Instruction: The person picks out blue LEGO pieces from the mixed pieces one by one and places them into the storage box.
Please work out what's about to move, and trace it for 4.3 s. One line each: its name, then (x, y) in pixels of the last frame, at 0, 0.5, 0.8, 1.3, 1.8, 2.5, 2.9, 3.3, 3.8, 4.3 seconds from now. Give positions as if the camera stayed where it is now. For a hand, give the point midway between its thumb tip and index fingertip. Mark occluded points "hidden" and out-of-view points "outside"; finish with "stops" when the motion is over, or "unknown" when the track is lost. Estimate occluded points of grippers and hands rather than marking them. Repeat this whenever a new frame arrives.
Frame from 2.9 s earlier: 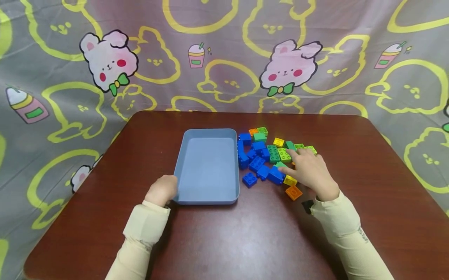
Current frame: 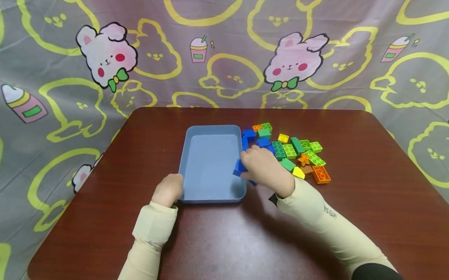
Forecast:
tall blue LEGO brick: (241, 168) (231, 180) (228, 185) (228, 189) (228, 190) (229, 190) stops
right hand: (243, 170) (234, 182) (231, 186) (230, 190) (231, 191) (231, 190) (233, 181) (253, 165) (257, 172) (254, 178)

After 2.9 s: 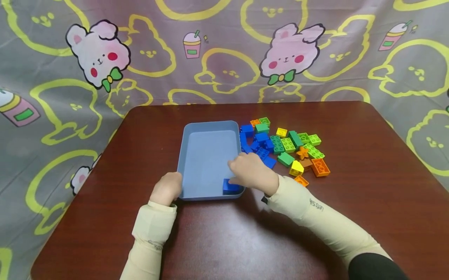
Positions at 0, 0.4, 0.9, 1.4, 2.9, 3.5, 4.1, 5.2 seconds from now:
square blue LEGO brick: (255, 172) (255, 172) (255, 172) (254, 172) (252, 171) (249, 158) (237, 152) (229, 166)
right hand: (232, 178) (251, 161) (256, 168) (253, 174) (252, 174) (251, 159) (236, 152) (228, 167)

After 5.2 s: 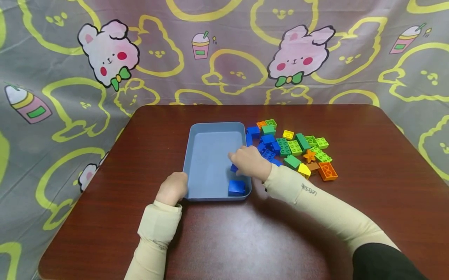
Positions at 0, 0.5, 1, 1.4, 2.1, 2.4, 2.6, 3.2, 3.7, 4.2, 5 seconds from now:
square blue LEGO brick: (235, 167) (234, 172) (235, 175) stops
right hand: (234, 169) (233, 173) (233, 175) (234, 176) (236, 175) (244, 170) (250, 166) (272, 163) (274, 168) (277, 172) (279, 171)

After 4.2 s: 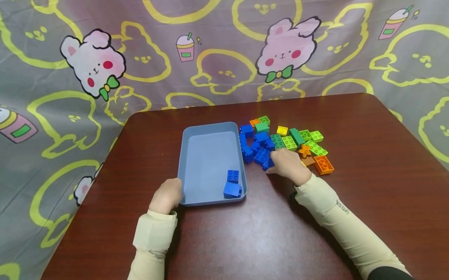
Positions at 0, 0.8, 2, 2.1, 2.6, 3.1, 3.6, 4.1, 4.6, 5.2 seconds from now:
small blue LEGO brick: (269, 163) (270, 164) (241, 156) (238, 156) (227, 160) (225, 161) (226, 163) stops
right hand: (271, 170) (273, 169) (243, 158) (239, 159) (229, 162) stops

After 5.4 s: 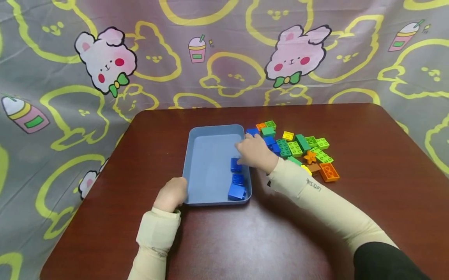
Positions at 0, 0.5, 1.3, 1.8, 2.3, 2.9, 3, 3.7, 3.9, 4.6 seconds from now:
flat rectangular blue LEGO piece: (266, 157) (266, 157) (266, 157) (265, 159) (263, 160) (263, 161) (263, 160) (263, 148) (259, 146) (243, 142)
right hand: (238, 158) (258, 150) (266, 160) (267, 165) (266, 165) (266, 167) (266, 166) (264, 151) (260, 149) (244, 144)

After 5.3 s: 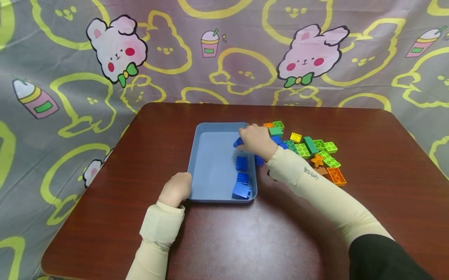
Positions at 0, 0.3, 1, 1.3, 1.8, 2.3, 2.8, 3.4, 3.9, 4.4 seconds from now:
flat rectangular blue LEGO piece: (239, 142) (237, 144) (232, 151) (232, 152) (232, 155) (236, 154) stops
right hand: (240, 145) (237, 145) (232, 151) (232, 153) (232, 155) (236, 146) (259, 137) (262, 154) (259, 158) (258, 157)

